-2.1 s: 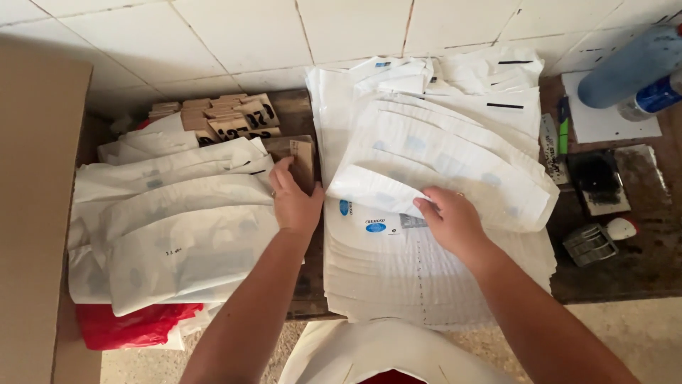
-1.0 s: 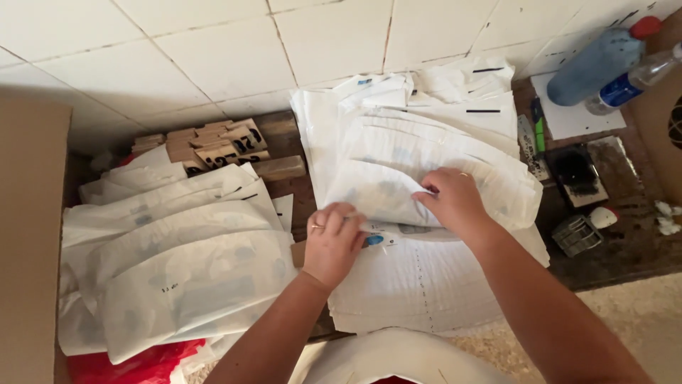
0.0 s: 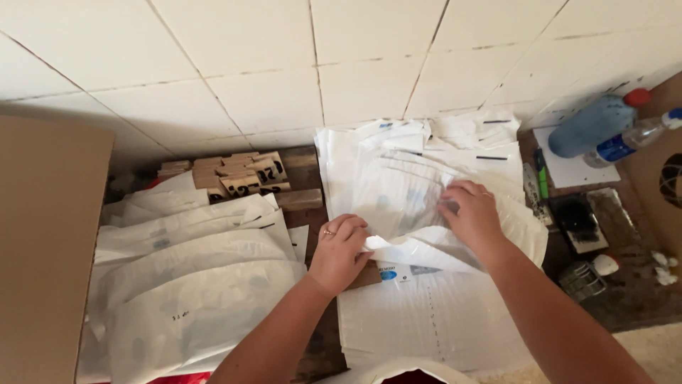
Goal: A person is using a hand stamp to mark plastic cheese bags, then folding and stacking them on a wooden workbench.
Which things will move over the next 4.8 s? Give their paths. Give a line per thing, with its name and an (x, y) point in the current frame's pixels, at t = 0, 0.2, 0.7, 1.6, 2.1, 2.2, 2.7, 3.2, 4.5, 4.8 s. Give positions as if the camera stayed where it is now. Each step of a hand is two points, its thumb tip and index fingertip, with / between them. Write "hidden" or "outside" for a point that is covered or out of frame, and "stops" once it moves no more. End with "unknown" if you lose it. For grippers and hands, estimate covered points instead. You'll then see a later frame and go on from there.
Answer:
bunch of white plastic cheese bags with blue logos: (432, 219) (433, 220) (441, 221) (444, 224) (442, 221) (442, 220) (441, 222) (440, 225) (440, 232) (441, 230)
left hand: (370, 252)/(365, 240) (373, 249)/(367, 239) (373, 241)/(361, 196) (371, 239)/(369, 245) (371, 239)/(368, 241) (368, 241)/(368, 242) (367, 237)/(370, 239) (363, 240)/(371, 232) (370, 234)/(368, 243) (369, 232)/(369, 239)
right hand: (436, 208)/(442, 196) (417, 205)/(424, 182) (434, 198)/(422, 193) (420, 194)/(427, 188) (434, 210)/(429, 213) (424, 194)/(424, 193) (417, 196)/(417, 197) (408, 203)/(412, 179) (409, 208)/(416, 205) (419, 215)/(410, 208)

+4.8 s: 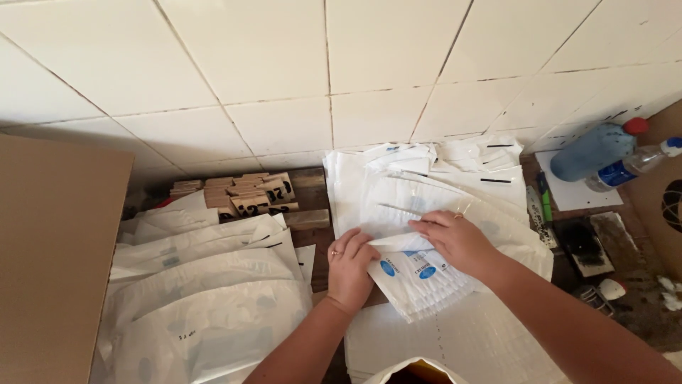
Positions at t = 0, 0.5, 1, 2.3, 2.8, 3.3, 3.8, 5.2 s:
left hand: (376, 251)/(375, 259) (359, 253)/(365, 227) (369, 258)/(372, 263) (370, 262)/(380, 263) (367, 264)/(372, 250) (371, 253)/(374, 252) (377, 260)/(385, 255) (381, 255)/(383, 258)
right hand: (425, 235)/(416, 228) (412, 242)/(419, 223) (420, 209)/(430, 183) (423, 209)/(435, 214) (426, 216)/(427, 201) (434, 208)/(431, 202) (428, 214)/(435, 190) (421, 213)/(427, 201)

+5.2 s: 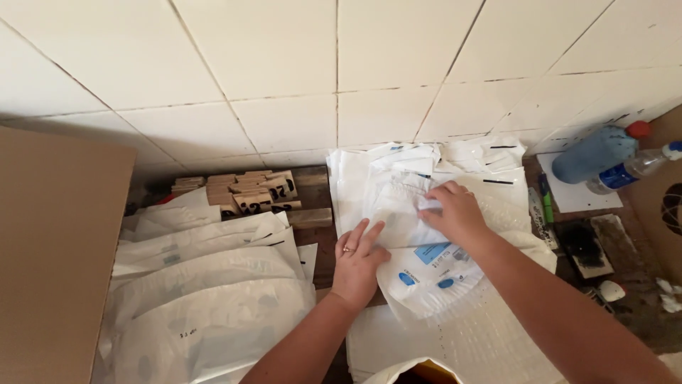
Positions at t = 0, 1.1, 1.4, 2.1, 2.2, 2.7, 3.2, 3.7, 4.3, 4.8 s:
left hand: (383, 254)/(386, 257) (368, 245)/(378, 217) (382, 263)/(384, 265) (375, 251)/(373, 265) (375, 252)/(373, 265) (375, 257)/(374, 263) (370, 248)/(377, 231) (381, 250)/(380, 257) (375, 252)/(379, 252) (369, 244)/(377, 224)
right hand: (423, 213)/(430, 201) (439, 250)/(448, 247) (370, 264)/(359, 243) (414, 221)/(413, 210) (414, 221)/(409, 211) (420, 217)/(413, 204) (421, 236)/(416, 228) (407, 226)/(397, 213) (401, 219)/(392, 211) (404, 229)/(409, 231)

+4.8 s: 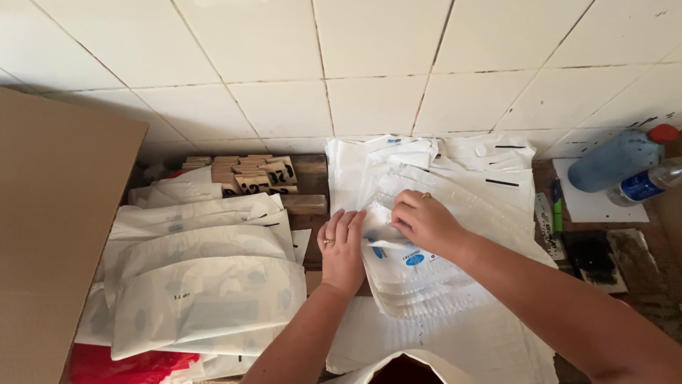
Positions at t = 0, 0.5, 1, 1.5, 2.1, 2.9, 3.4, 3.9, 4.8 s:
left hand: (356, 233)/(364, 212) (363, 244)/(371, 234) (369, 244)/(368, 247) (363, 238)/(365, 237) (362, 239)/(368, 226) (370, 242)/(369, 245) (370, 240)/(376, 232) (360, 240)/(370, 219) (376, 241)/(374, 247)
right hand: (395, 222)/(400, 224) (388, 213)/(383, 210) (390, 222)/(387, 216) (394, 224)/(397, 224) (396, 220)/(399, 217) (412, 224)/(419, 217) (424, 217)/(429, 215) (430, 203)/(436, 203) (433, 225)/(439, 225)

